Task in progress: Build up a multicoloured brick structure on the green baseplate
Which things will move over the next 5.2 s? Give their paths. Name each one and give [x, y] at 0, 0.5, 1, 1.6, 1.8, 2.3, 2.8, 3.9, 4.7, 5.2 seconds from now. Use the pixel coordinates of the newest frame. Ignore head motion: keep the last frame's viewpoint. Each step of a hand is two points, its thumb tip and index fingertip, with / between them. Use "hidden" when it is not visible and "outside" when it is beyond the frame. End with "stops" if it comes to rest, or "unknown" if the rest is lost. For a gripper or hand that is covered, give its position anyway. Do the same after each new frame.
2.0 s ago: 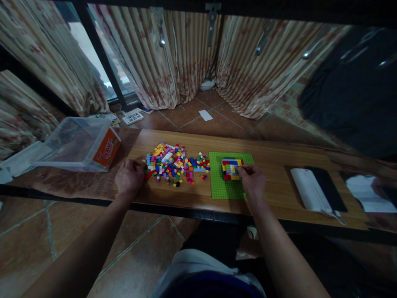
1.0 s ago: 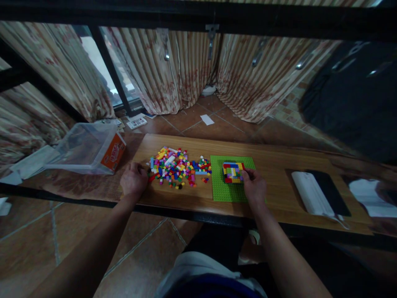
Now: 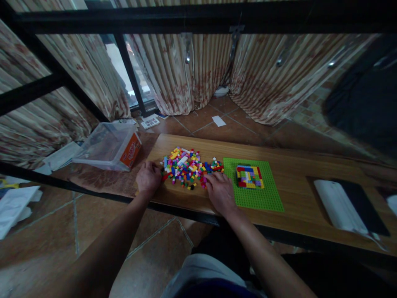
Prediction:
magenta toy brick: [204, 179] [203, 179] [206, 181] [232, 194] [247, 199] [263, 194] [264, 189] [259, 182] stops
right hand: [208, 182]/[204, 177] [204, 179]/[202, 179] [210, 183]/[205, 182] [236, 191]/[229, 188] [250, 196]/[245, 195] [266, 193]/[262, 191] [267, 191]/[262, 190] [262, 184]/[260, 183] [259, 183]/[261, 180] [256, 182]/[257, 180]

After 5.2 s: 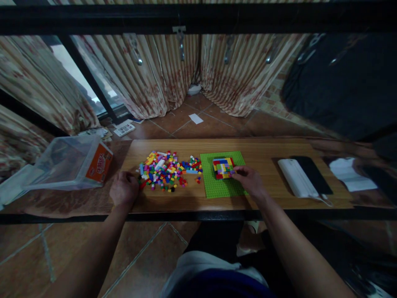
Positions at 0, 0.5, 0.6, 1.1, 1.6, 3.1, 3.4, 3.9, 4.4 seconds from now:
small pink toy brick: [197, 180] [197, 180] [197, 180] [198, 182] [208, 186] [230, 172] [231, 171] [230, 170] hidden
right hand: [230, 173]/[232, 171] [233, 173]/[234, 171] [232, 175]/[233, 172] [199, 184]/[200, 183] [208, 186]/[207, 186] [230, 171]/[230, 171] [231, 167]/[234, 169] [228, 168]/[234, 170] [226, 172]/[225, 171]

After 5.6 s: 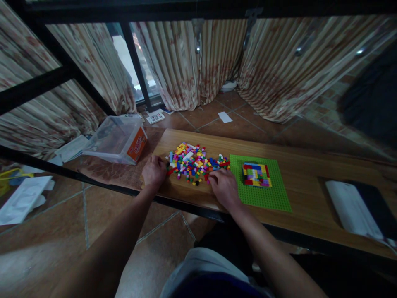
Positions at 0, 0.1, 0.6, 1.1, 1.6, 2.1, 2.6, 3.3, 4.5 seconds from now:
small orange-red toy brick: [208, 176] [208, 176] [211, 173] [258, 180] [262, 180] [262, 180] [262, 180] [262, 179] hidden
right hand: [212, 177]/[209, 177] [211, 177]/[209, 177] [215, 174]/[213, 177] [259, 181]/[255, 178] [264, 182]/[259, 183] [262, 181]/[261, 184] [263, 181]/[263, 183] [262, 179]/[268, 183] [231, 191]/[228, 193]

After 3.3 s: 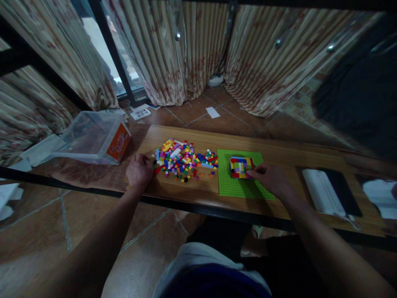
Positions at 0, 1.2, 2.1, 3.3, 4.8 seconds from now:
red toy brick: [195, 173] [195, 173] [195, 173] [228, 176] [242, 172]
right hand: [247, 172]/[253, 176] [218, 186]/[216, 188] [195, 172]/[192, 173] [232, 177]/[230, 177] [243, 171]/[243, 173]

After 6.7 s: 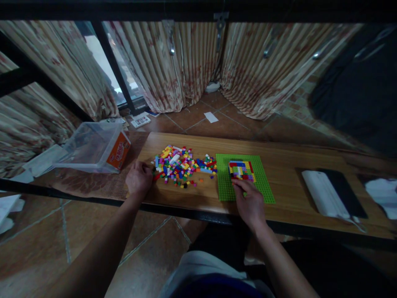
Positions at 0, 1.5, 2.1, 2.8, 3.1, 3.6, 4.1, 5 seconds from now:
small red toy brick: [233, 180] [240, 176] [245, 174] [246, 176] [245, 176] [245, 176] [245, 176] hidden
right hand: [236, 185]/[230, 182] [242, 175]/[241, 179] [248, 176]/[246, 175] [248, 174]/[250, 171] [247, 175]/[250, 170] [245, 175]/[249, 170] [245, 174]/[249, 170] [212, 178]/[210, 180]

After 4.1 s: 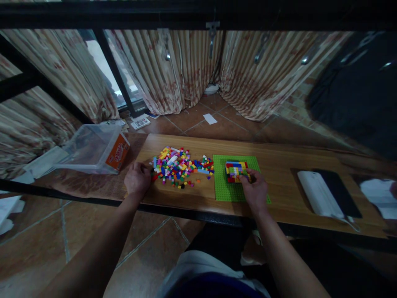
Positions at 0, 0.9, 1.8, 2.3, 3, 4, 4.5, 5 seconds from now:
small purple-pink toy brick: [209, 177] [208, 177] [237, 185] [244, 182] [238, 176] [239, 177] stops
right hand: [242, 175]/[246, 170] [209, 178]/[207, 180] [239, 188]/[235, 186] [246, 184]/[243, 182] [239, 178]/[239, 169] [240, 180]/[241, 174] [243, 178]/[249, 169] [243, 177]/[245, 171]

